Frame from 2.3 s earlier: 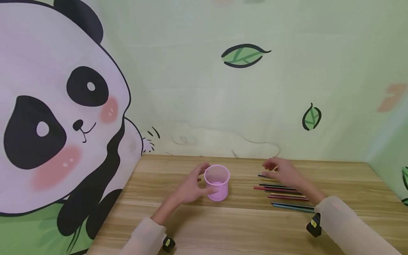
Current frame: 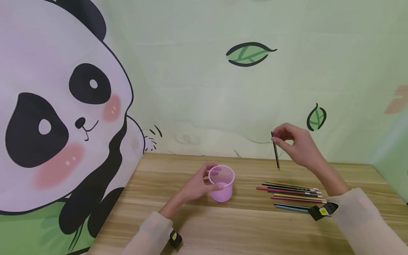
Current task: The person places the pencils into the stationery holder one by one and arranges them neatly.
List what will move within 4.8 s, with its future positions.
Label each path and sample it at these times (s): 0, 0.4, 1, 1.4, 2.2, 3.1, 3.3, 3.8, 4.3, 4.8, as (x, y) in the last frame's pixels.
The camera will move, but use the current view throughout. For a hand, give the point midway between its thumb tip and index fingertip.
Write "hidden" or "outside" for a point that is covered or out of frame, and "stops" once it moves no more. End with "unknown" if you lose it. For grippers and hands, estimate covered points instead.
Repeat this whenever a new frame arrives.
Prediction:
black and white striped pencil: (275, 151) (251, 146) (227, 168) (224, 176) (222, 172) stops
right hand: (265, 137) (247, 132) (225, 150) (221, 159) (228, 160) (268, 196) (272, 199) stops

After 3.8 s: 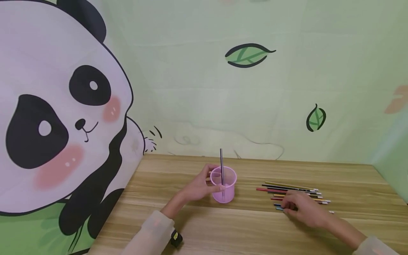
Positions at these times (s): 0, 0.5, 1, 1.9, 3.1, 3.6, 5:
teal pencil: (305, 212) (305, 212) (305, 211) (267, 170) (230, 170) (227, 175) (225, 173)
right hand: (273, 204) (273, 205) (274, 202) (253, 154) (227, 152) (223, 158) (252, 181)

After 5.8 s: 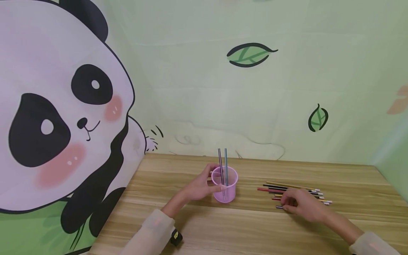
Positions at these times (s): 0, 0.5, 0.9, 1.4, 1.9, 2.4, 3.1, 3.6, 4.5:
dark blue striped pencil: (280, 207) (304, 210) (305, 211) (303, 208) (267, 177) (243, 154) (231, 172) (230, 174) (226, 173)
right hand: (273, 200) (274, 201) (274, 201) (270, 188) (256, 157) (243, 137) (229, 155) (227, 157) (236, 164)

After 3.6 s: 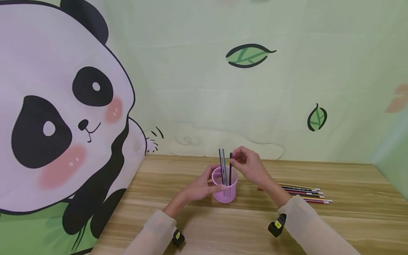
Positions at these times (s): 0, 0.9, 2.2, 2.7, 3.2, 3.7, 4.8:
red striped pencil: (311, 201) (311, 201) (300, 201) (300, 204) (301, 203) (301, 202) (250, 156)
right hand: (227, 157) (237, 164) (268, 194) (267, 196) (268, 195) (268, 188) (245, 139)

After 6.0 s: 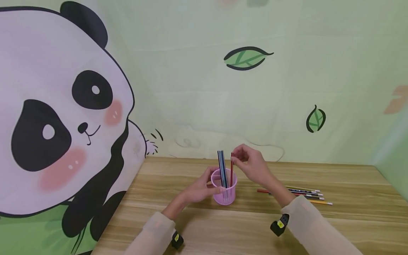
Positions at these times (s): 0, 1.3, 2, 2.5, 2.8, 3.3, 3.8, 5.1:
yellow pencil: (316, 202) (316, 202) (316, 202) (316, 202) (296, 199) (303, 203) (303, 202) (272, 172)
right hand: (228, 155) (231, 162) (262, 187) (271, 192) (270, 194) (271, 195) (271, 195) (264, 152)

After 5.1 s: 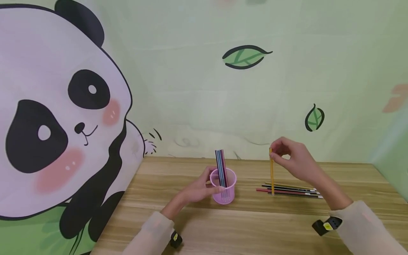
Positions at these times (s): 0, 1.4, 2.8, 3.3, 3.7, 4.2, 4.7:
yellow pencil: (272, 172) (232, 174) (227, 173) stops
black pencil: (295, 196) (295, 196) (295, 196) (295, 196) (301, 199) (302, 203) (300, 203)
right hand: (263, 151) (228, 155) (255, 181) (265, 188) (264, 191) (265, 194) (263, 190)

